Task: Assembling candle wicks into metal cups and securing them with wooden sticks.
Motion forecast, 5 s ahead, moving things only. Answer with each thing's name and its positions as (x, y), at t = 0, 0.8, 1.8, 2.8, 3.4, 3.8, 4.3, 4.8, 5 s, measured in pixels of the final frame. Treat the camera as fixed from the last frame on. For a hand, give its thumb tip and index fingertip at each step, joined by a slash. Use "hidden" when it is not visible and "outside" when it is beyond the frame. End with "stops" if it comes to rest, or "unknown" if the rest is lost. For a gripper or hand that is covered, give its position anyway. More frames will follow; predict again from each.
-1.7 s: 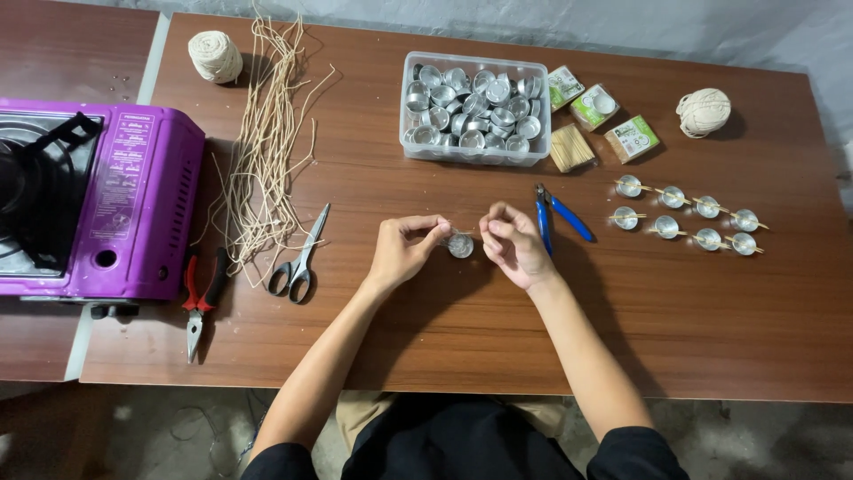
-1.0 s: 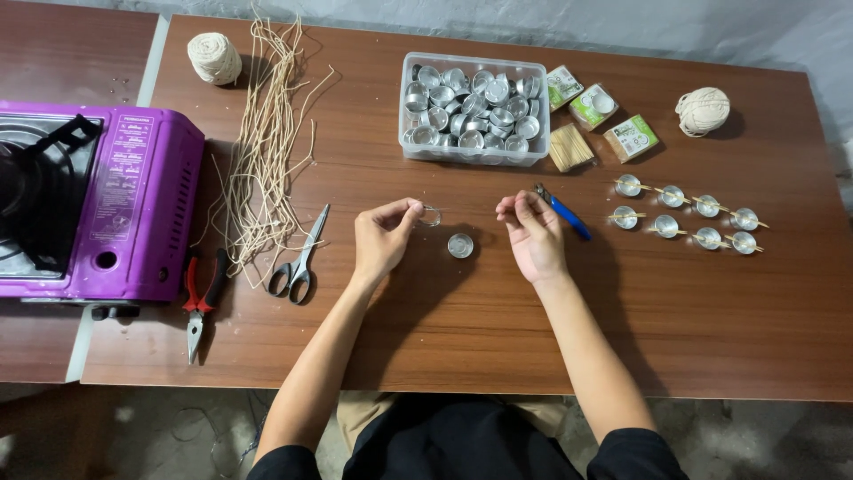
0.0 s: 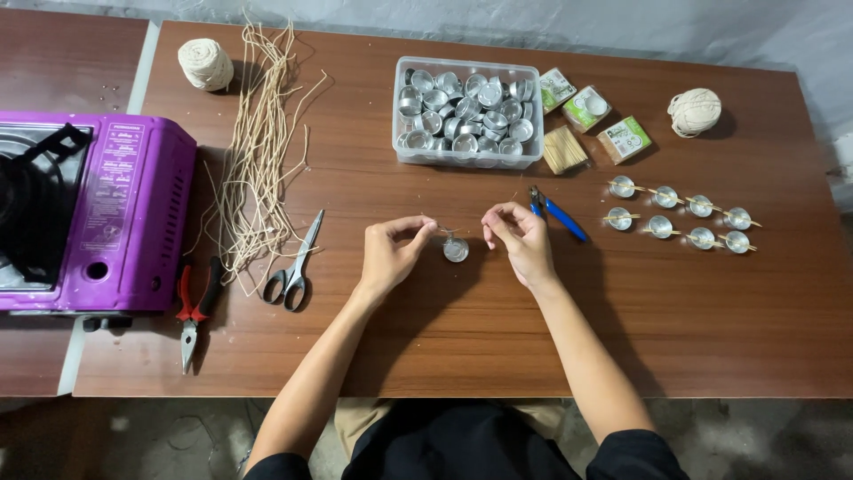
small coil of thin wire: (441, 232) (423, 222) (417, 210) (431, 224) (432, 227) (433, 227) (439, 236) stops
blue-handled wire cutters: (549, 212) (549, 212) (522, 233) (477, 253) stops
left hand: (438, 226)/(437, 218) (415, 217)/(416, 207) (409, 207)/(406, 201) (428, 218)/(424, 212) (426, 222)/(423, 215) (427, 222)/(425, 216) (435, 227)/(436, 226) (435, 227)/(437, 224) (442, 237)/(436, 226)
right hand: (488, 215)/(486, 216) (499, 209)/(494, 216) (516, 253)/(518, 212) (479, 271)/(463, 257) (481, 270)/(457, 256) (478, 267)/(463, 264) (464, 268)/(458, 268) (465, 262)/(473, 263) (463, 266)/(471, 265)

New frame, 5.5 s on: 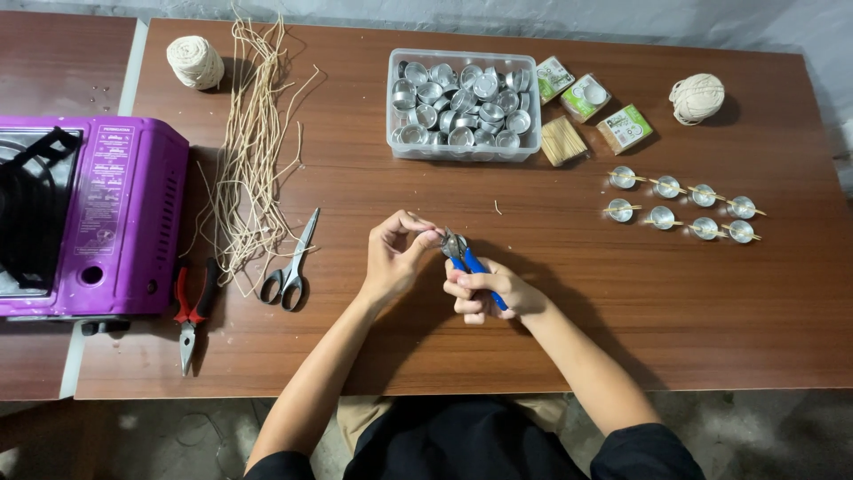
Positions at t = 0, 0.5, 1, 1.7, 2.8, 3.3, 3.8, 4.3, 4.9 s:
left hand: (440, 233)/(431, 232) (441, 233)/(432, 233) (434, 228)/(429, 228) (441, 226)/(440, 231) (425, 222)/(429, 232) (437, 227)/(438, 222) (440, 226)/(440, 226) (440, 227)/(439, 234) (444, 233)/(431, 246)
right hand: (454, 281)/(463, 280) (459, 261)/(465, 256) (458, 258)/(463, 259) (462, 259)/(470, 257) (451, 282)/(454, 273) (452, 277)/(456, 270) (448, 278)/(452, 274) (450, 269)/(453, 256) (456, 260)/(460, 254)

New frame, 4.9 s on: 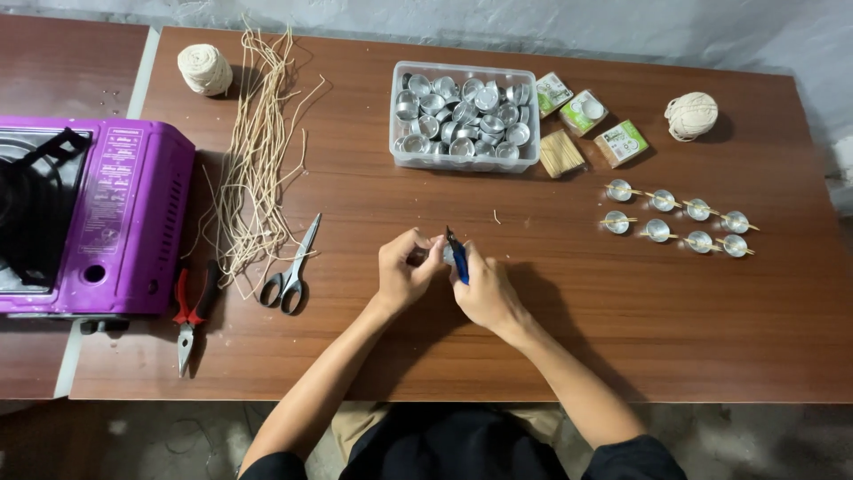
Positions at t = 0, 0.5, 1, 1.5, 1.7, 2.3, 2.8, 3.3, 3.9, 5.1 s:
small coil of thin wire: (418, 255) (405, 242) (416, 245) (418, 243) (417, 244) (369, 216) hidden hidden hidden hidden
blue-handled wire cutters: (458, 257) (467, 258) (465, 257) (456, 265) (456, 273) (503, 233) (503, 233) (502, 235) (495, 241) (503, 237)
left hand: (443, 242)/(430, 255) (427, 230)/(417, 243) (441, 232)/(443, 228) (431, 230)/(433, 243) (428, 231)/(432, 243) (374, 201)/(378, 205) (387, 217)/(372, 185) (351, 213)/(342, 197) (371, 211)/(365, 186) (348, 219)/(335, 191)
right hand: (454, 269)/(459, 263) (448, 277)/(460, 276) (468, 269)/(467, 260) (462, 274)/(464, 261) (442, 295)/(449, 285) (497, 248)/(500, 248) (499, 250)/(503, 251) (499, 249)/(506, 252) (495, 256)/(503, 259) (508, 250)/(513, 251)

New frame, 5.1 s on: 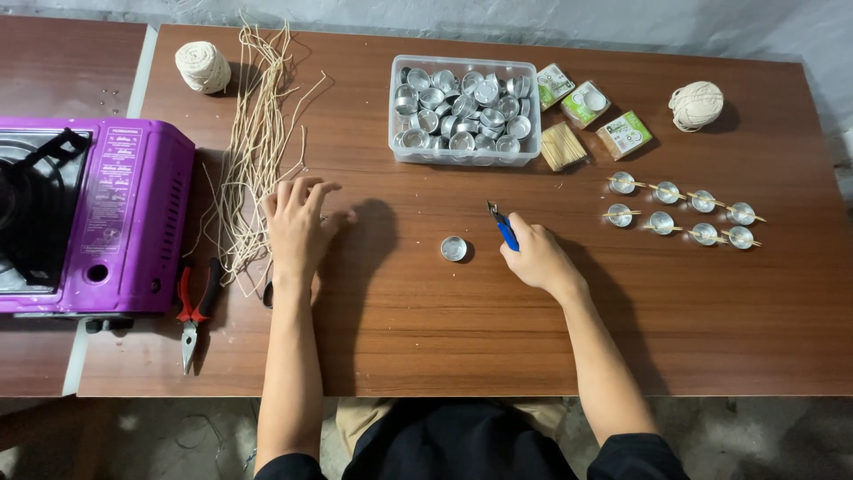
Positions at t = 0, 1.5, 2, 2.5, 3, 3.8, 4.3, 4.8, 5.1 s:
blue-handled wire cutters: (505, 231) (465, 295) (533, 205) (540, 206) (543, 207) (467, 230) (289, 197) (267, 209) (280, 209)
short piece of thin wire: hidden hidden (413, 205) hidden hidden (388, 224) stops
left hand: (349, 215)/(335, 187) (459, 262)/(459, 264) (391, 210)/(395, 206) (392, 218)/(390, 210) (381, 211)/(381, 201) (457, 237)/(473, 218) (305, 222)/(277, 194) (283, 229)/(251, 209) (297, 226)/(263, 209)
right hand: (510, 244)/(515, 245) (462, 320)/(468, 313) (523, 222)/(538, 184) (529, 226)/(556, 202) (521, 229)/(562, 208) (460, 265)/(480, 212) (511, 228)/(524, 208) (516, 227)/(531, 213) (516, 227)/(530, 215)

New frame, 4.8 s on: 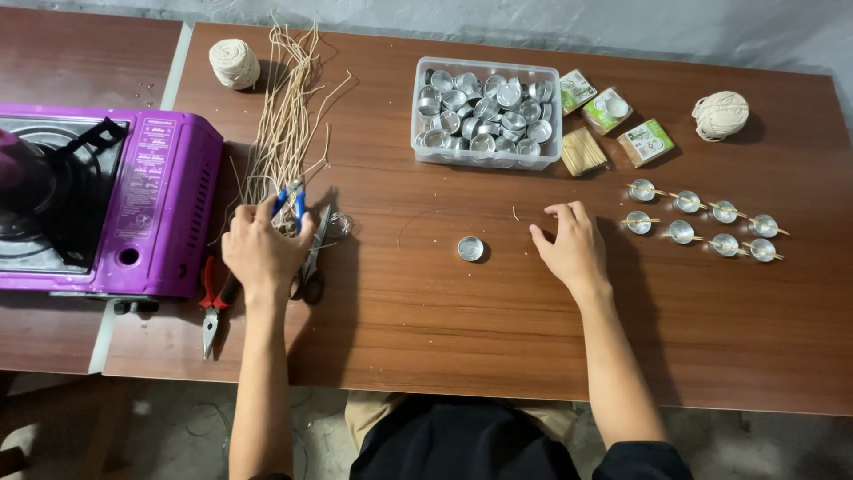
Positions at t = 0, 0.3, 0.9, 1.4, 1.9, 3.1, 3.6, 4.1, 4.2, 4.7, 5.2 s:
small coil of thin wire: (339, 225) (339, 225) (379, 200) (392, 208) (408, 209) (401, 208) stops
open pack of toothpicks: (582, 152) (582, 152) (582, 152) (582, 152) (582, 152) (564, 186) (559, 197) stops
left hand: (305, 222)/(275, 201) (319, 219)/(287, 201) (420, 231)/(409, 216) (420, 224)/(412, 224) (439, 220)/(430, 220) (448, 232)/(449, 222) (448, 235)/(449, 222) (447, 235)/(448, 221) (448, 235)/(448, 220) (455, 241)/(452, 227) (455, 241)/(452, 228)
right hand: (535, 230)/(550, 216) (535, 230)/(549, 218) (519, 227)/(526, 222) (513, 241)/(516, 240) (586, 178)/(613, 156) (545, 209)/(581, 171) (556, 205)/(578, 185) (555, 204)/(577, 189) (556, 203)/(573, 184) (578, 224)/(587, 220) (581, 228)/(584, 223)

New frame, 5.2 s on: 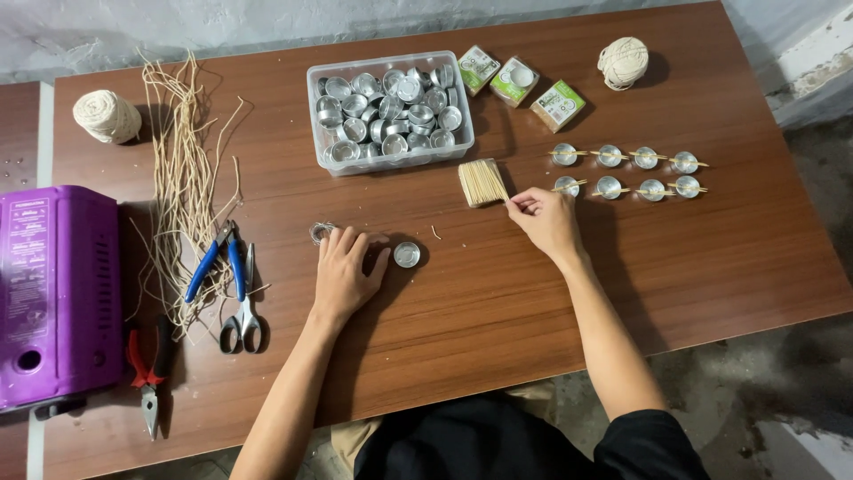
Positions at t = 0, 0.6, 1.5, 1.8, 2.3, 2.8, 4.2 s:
pair of wooden toothpicks: (501, 187) (505, 194) (506, 232) (463, 246) stops
single wooden toothpick: hidden hidden (509, 231) (471, 239) (470, 233) (516, 214) hidden
right hand: (510, 208)/(513, 202) (514, 214)/(518, 217) (529, 251)/(532, 257) (486, 262)/(491, 252) (476, 246)/(482, 240) (525, 228)/(529, 229) (501, 212)/(519, 202)

